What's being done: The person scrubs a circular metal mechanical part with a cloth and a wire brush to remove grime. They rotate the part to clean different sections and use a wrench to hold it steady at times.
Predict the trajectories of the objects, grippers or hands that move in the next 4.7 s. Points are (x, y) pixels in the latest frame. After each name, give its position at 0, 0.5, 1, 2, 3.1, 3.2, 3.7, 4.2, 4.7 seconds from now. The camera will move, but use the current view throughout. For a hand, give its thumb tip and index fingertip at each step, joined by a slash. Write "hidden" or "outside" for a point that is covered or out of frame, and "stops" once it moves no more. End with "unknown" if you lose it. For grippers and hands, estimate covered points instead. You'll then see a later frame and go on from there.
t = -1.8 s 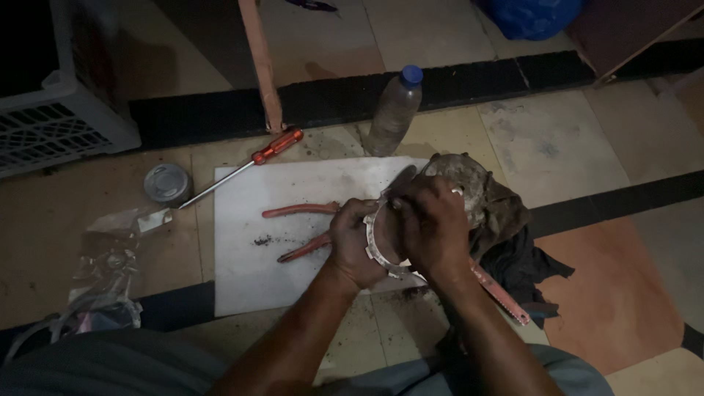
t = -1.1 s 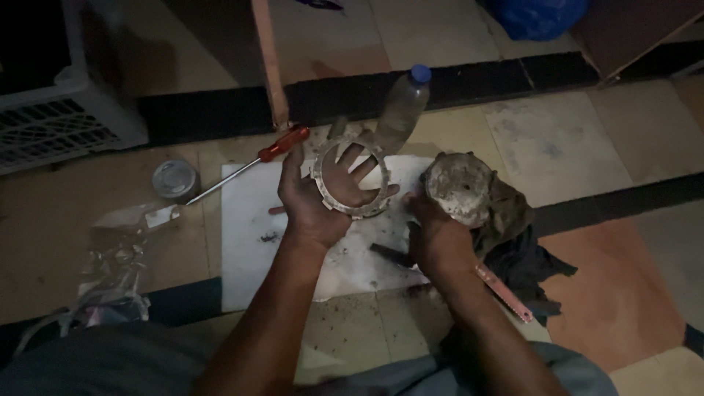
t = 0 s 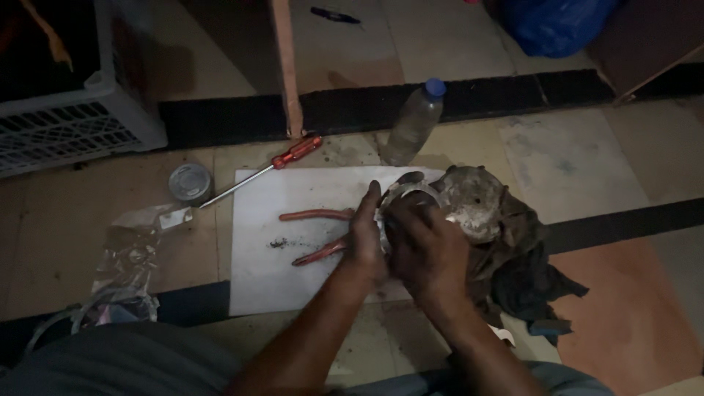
toothed metal clutch ring: (407, 215) (410, 228) (409, 231) (410, 233) (411, 236) (410, 234) stops
orange hacksaw blade: hidden (515, 272) (503, 287) (501, 287) (507, 293) (507, 293) (508, 298) (509, 304) (505, 308)
left hand: (373, 190)/(419, 197) (386, 191)/(422, 185) (388, 196)/(415, 194) (384, 204)/(413, 208) (393, 203)/(419, 204) (394, 196)/(421, 194) (392, 198)/(422, 208) (394, 191)/(428, 194) (392, 197)/(427, 189)
right hand: (397, 227)/(392, 203) (420, 205)/(422, 191) (410, 206)/(415, 196) (408, 211)/(409, 203) (407, 212)/(414, 203) (410, 212)/(415, 201) (396, 223)/(401, 212) (398, 217)/(401, 206) (401, 227)/(401, 217)

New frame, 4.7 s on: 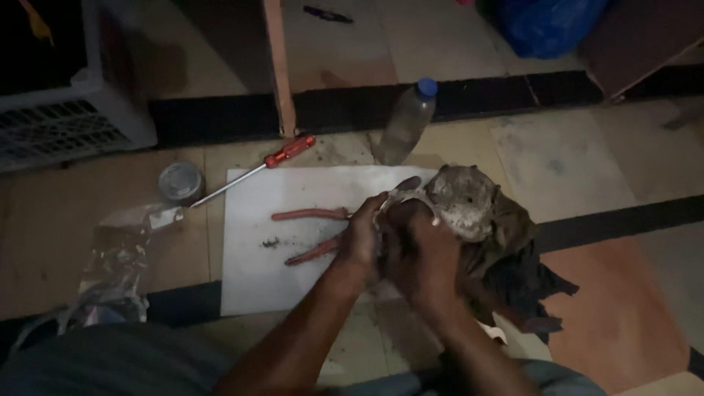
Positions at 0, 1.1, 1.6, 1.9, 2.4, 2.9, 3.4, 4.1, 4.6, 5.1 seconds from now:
orange hacksaw blade: (497, 299) (487, 297) (497, 285) (503, 277) (500, 275) (496, 274) (497, 280) (497, 288) (494, 278) (504, 288)
left hand: (386, 190)/(421, 182) (384, 191)/(418, 178) (380, 185)/(418, 189) (365, 177)/(421, 175) (372, 181)/(419, 181) (373, 184)/(418, 190) (374, 183)/(419, 191) (382, 185)/(424, 191) stops
right hand: (395, 219)/(395, 210) (404, 202)/(412, 197) (393, 208)/(396, 201) (418, 199)/(419, 181) (393, 209)/(393, 186) (395, 213)/(391, 197) (396, 222)/(391, 204) (416, 212)/(413, 192) (404, 206)/(399, 183) (404, 211)/(403, 193)

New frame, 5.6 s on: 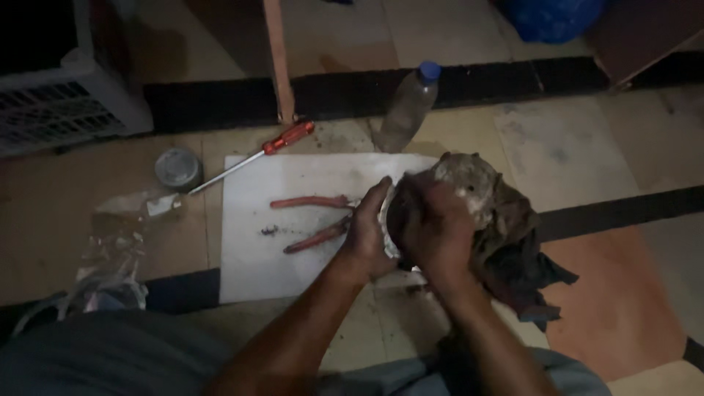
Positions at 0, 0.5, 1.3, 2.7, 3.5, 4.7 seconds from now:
left hand: (383, 181)/(423, 187) (385, 187)/(428, 193) (390, 186)/(432, 189) (382, 192)/(420, 197) (385, 189)/(427, 189) (379, 197)/(418, 187)

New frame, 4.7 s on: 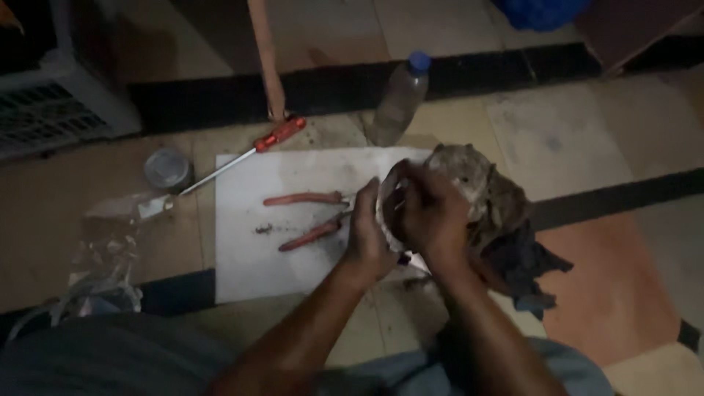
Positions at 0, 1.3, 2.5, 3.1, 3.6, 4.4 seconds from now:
toothed metal clutch ring: (403, 209) (380, 187) (389, 206) (393, 206) (385, 197) (381, 193)
orange hacksaw blade: (488, 273) (532, 263) (466, 270) hidden hidden hidden
left hand: (370, 187)/(410, 176) (338, 151)/(390, 144) (364, 165)/(404, 160) (364, 168)/(402, 165) (363, 162)/(404, 161) (339, 153)/(383, 148)
right hand: (404, 192)/(400, 177) (442, 172)/(441, 151) (385, 184)/(384, 173) (382, 183)/(383, 172) (375, 202)/(371, 186) (424, 177)/(423, 165)

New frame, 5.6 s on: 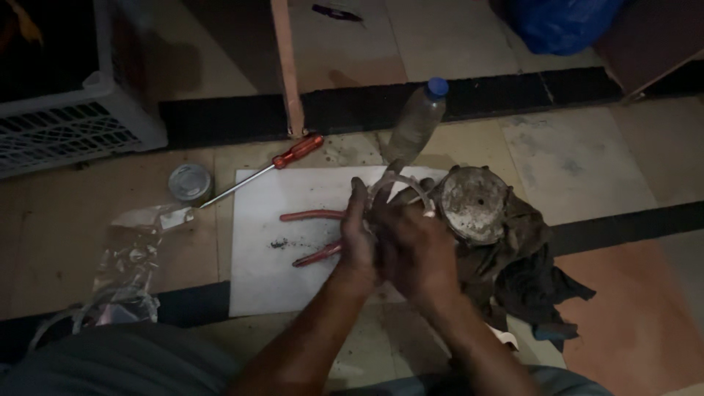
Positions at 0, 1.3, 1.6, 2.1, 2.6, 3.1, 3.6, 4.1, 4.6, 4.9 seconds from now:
toothed metal clutch ring: (399, 206) (410, 218) (385, 204) (382, 197) (365, 185) (400, 200) (409, 208) (409, 207) (407, 205) (414, 210)
dark folded sandpaper strip: (402, 274) (402, 274) (402, 274) (402, 274) (392, 254) (376, 247) (376, 248) (385, 245) (392, 247) (391, 239)
left hand: (355, 181)/(406, 168) (376, 184)/(427, 180) (326, 160)/(400, 158) (327, 159)/(392, 152) (312, 157)/(364, 132) (349, 170)/(412, 162) (370, 172)/(419, 171) (371, 181)/(421, 177) (359, 180)/(416, 176) (383, 185)/(425, 178)
right hand: (392, 231)/(383, 206) (400, 224)/(393, 193) (466, 194)/(474, 174) (438, 266)/(423, 256) (413, 270)/(395, 249) (378, 250)/(383, 231) (390, 235)/(394, 229) (390, 225)/(394, 220) (397, 228)/(397, 228) (400, 219)/(405, 219)

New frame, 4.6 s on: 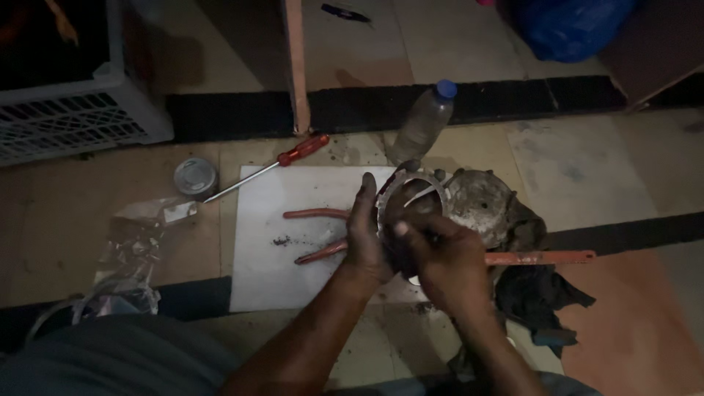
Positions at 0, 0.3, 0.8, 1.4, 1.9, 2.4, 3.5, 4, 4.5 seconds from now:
toothed metal clutch ring: (412, 205) (420, 210) (425, 218) (416, 216) (421, 222) (419, 226) (412, 215) (418, 225) (411, 228)
dark folded sandpaper strip: (400, 244) (400, 236) (410, 229) (399, 236) (410, 225) (414, 221) (391, 246) (403, 241) (407, 216)
left hand: (365, 178)/(422, 177) (389, 184)/(431, 179) (393, 190)/(434, 190) (390, 187)/(430, 185) (392, 187)/(435, 188) (390, 193)/(430, 191) (384, 183)/(430, 186) (388, 186)/(432, 189) (386, 184)/(435, 189)
right hand: (403, 227)/(402, 227) (405, 219)/(410, 218) (411, 213)/(417, 213) (410, 213)/(416, 211) (413, 213)/(415, 213) (413, 219)/(416, 221) (402, 226)/(406, 225) (407, 221)/(412, 220) (413, 208)/(420, 207)

